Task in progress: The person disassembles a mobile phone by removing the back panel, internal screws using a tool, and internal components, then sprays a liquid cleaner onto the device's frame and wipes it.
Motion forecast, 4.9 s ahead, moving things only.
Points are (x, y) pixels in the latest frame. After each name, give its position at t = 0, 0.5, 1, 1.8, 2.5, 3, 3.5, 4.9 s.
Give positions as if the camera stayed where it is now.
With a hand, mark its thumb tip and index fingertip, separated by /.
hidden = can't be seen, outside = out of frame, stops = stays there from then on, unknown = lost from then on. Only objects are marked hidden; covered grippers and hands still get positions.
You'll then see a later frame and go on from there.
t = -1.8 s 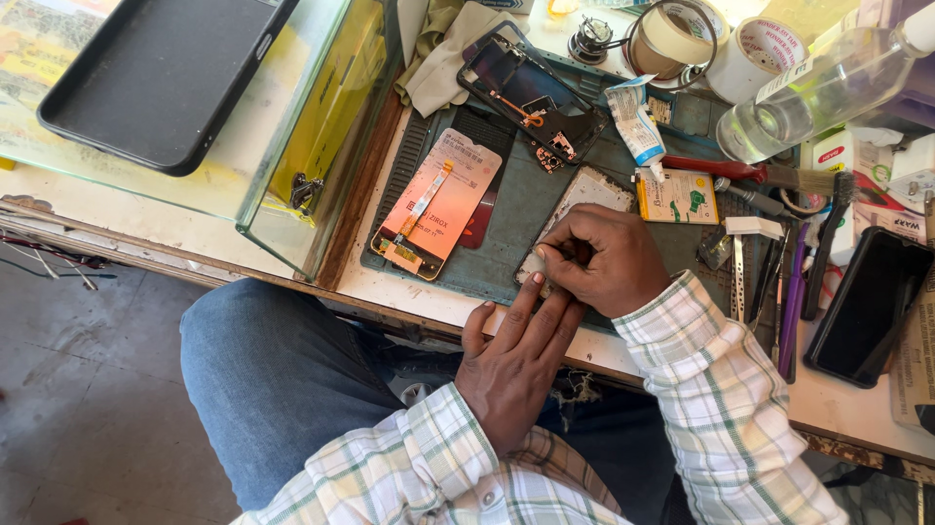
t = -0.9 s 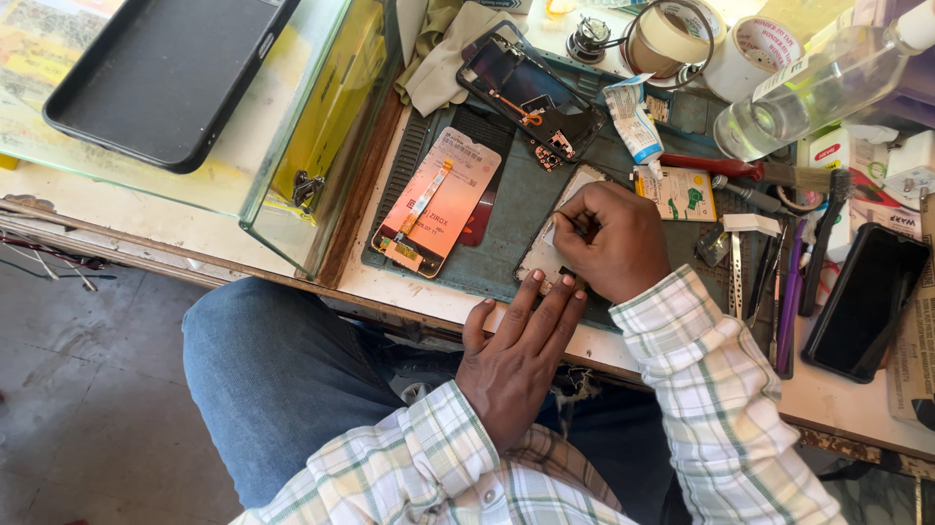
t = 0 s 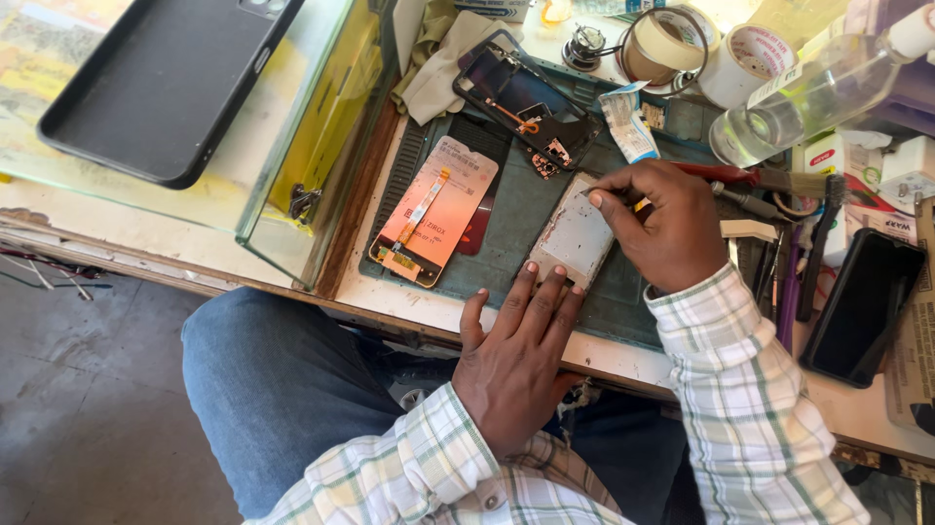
silver phone frame with black rim: (574, 238) (582, 233) (592, 228) (588, 229) (583, 233) (578, 235) (574, 234) (568, 222)
small metal razor blade: (609, 195) (608, 173) (630, 171) (611, 175) (606, 177) (601, 182) (596, 188) (560, 238)
left hand: (575, 383)/(576, 289) (597, 395)/(584, 279) (592, 308)/(568, 214) (611, 394)/(588, 270) (605, 389)/(584, 271) (602, 388)/(583, 272) (601, 388)/(582, 273) (590, 386)/(572, 283)
right hand: (596, 199)/(603, 188) (606, 176)/(610, 167) (629, 174)/(636, 168) (610, 179)/(618, 176) (603, 182)/(611, 179) (602, 187)/(605, 181) (595, 196)/(597, 186) (563, 235)/(567, 229)

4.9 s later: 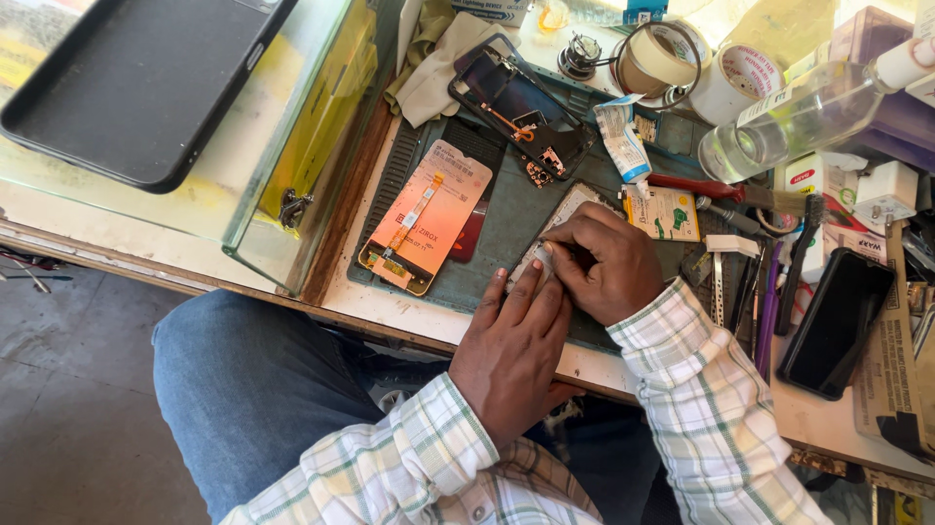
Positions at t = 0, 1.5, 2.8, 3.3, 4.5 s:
small metal razor blade: (546, 249) hidden (585, 233) (586, 229) hidden
left hand: (574, 399)/(558, 295) (564, 392)/(566, 288) (571, 398)/(572, 295) (556, 391)/(566, 294) (560, 387)/(568, 294)
right hand: (549, 247)/(554, 241) (570, 232)/(573, 230) (546, 230)/(558, 223) (567, 233)/(565, 215) (551, 250)/(555, 241)

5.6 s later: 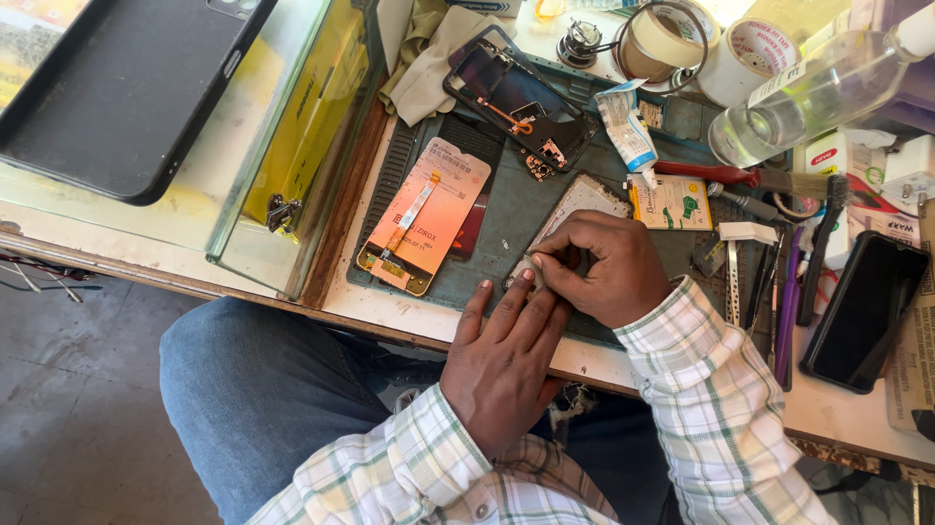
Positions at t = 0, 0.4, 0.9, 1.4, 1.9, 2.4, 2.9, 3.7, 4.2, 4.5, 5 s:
right hand: (538, 257)/(543, 252) (538, 253)/(545, 249) (544, 242)/(551, 238) (554, 230)/(562, 232) (552, 232)/(560, 232) (539, 251)/(545, 243) (531, 265)/(537, 259) (527, 271)/(526, 262) (541, 248)/(546, 244) (539, 246)/(545, 242) (549, 225)/(555, 221)

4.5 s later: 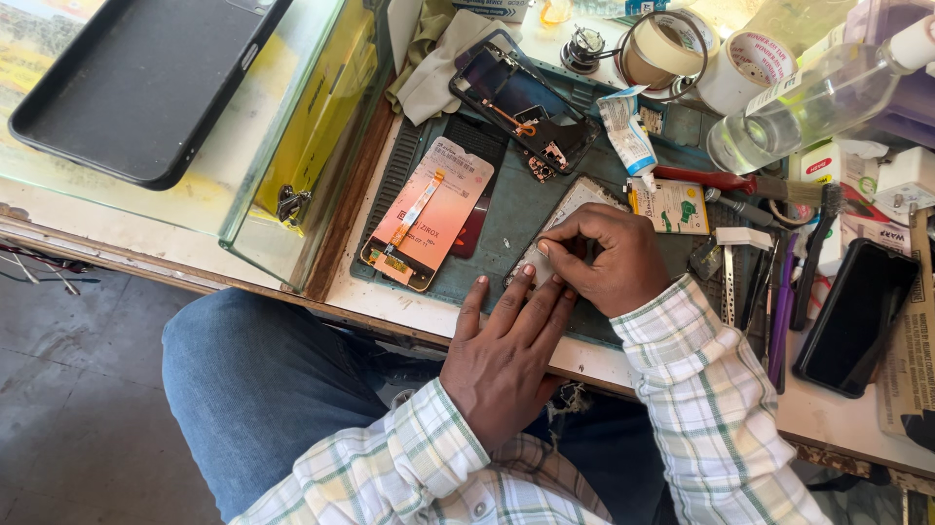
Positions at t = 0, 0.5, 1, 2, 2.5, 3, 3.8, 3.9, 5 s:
silver phone frame with black rim: (557, 230) (554, 243) (557, 244) (557, 246) (558, 247) (570, 245) (572, 263) (566, 257) (573, 238)
small metal razor blade: hidden (572, 228) (575, 216) (584, 216) (588, 209) (601, 185) (680, 178) (676, 179) (678, 172)
left hand: (556, 387)/(566, 290) (554, 383)/(566, 289) (551, 379)/(564, 289) (550, 384)/(563, 291) (551, 379)/(563, 291) (593, 335)/(535, 220) (531, 256)/(513, 225) (533, 246)/(522, 242) (546, 280)/(527, 185)
right hand: (543, 245)/(549, 242) (554, 225)/(559, 222) (557, 216)/(567, 214) (565, 215)/(572, 214) (571, 203)/(581, 207) (596, 187)/(605, 185) (699, 166)/(700, 177) (694, 171)/(700, 175) (686, 164)/(693, 166)

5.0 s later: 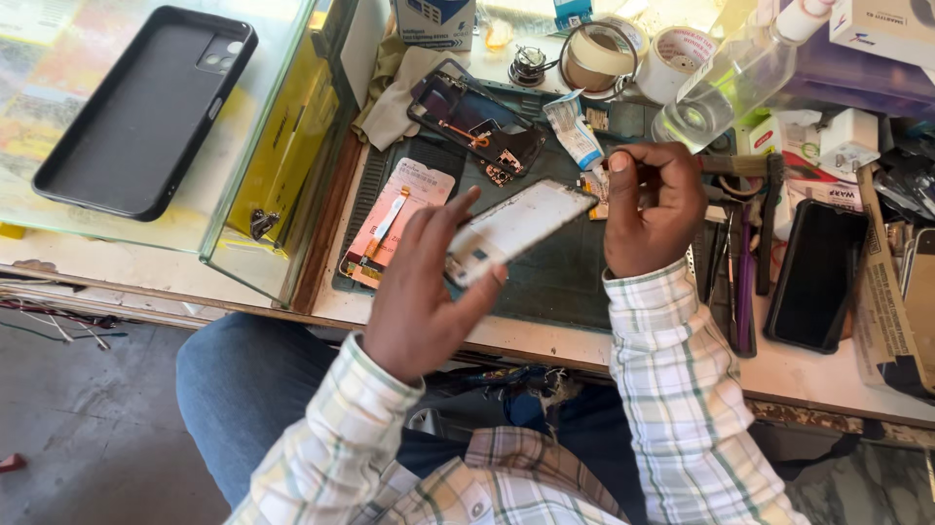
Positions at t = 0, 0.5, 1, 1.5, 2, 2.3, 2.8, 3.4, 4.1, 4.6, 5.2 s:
silver phone frame with black rim: (517, 230) (529, 294) (555, 321) (556, 295) stops
small metal razor blade: (611, 162) (594, 226) (644, 260) (633, 264) (609, 266) (601, 266) (603, 264) hidden hidden hidden hidden
left hand: (498, 270)/(472, 189) (529, 355)/(467, 240) (546, 374)/(514, 254) (526, 353)/(524, 265) (572, 375)/(580, 297) (569, 364)/(579, 301) stops
right hand: (615, 154)/(624, 156) (594, 230)/(596, 223) (640, 268)/(647, 263) (629, 273)/(631, 264) (595, 274)/(601, 262) (586, 273)/(595, 268) (588, 267)/(600, 271) (614, 260)/(625, 270) (606, 267)/(613, 269) (621, 268)/(626, 269) (614, 271)/(618, 271)

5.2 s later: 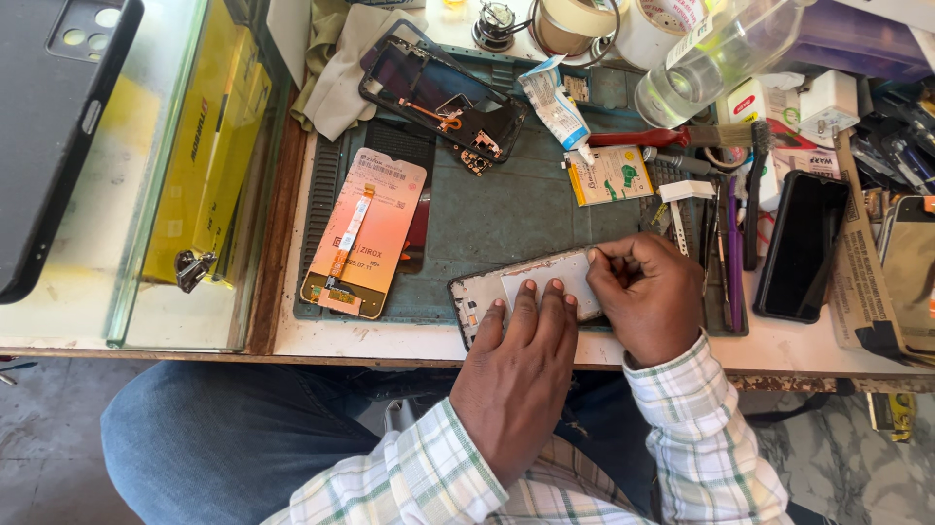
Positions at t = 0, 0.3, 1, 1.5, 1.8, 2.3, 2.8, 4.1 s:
silver phone frame with black rim: (532, 292) (533, 293) (533, 294) (537, 293) (536, 293) (529, 299) (502, 323) (513, 430)
clear spray bottle with white nozzle: (719, 55) (719, 55) (719, 55) (719, 55) (719, 55) (819, 85) (732, 380) (609, 398)
left hand: (555, 368)/(560, 293) (557, 367)/(563, 293) (556, 365)/(561, 293) (551, 371)/(565, 290) (564, 389)/(568, 297) (505, 355)/(436, 253) (489, 365)/(449, 262) (478, 392)/(515, 286)
right hand: (596, 259)/(601, 259) (600, 254)/(606, 254) (586, 257)/(593, 257) (637, 228)/(640, 209) (708, 59)/outside (788, 130)/outside (747, 388)/(811, 206) (572, 413)/(548, 305)

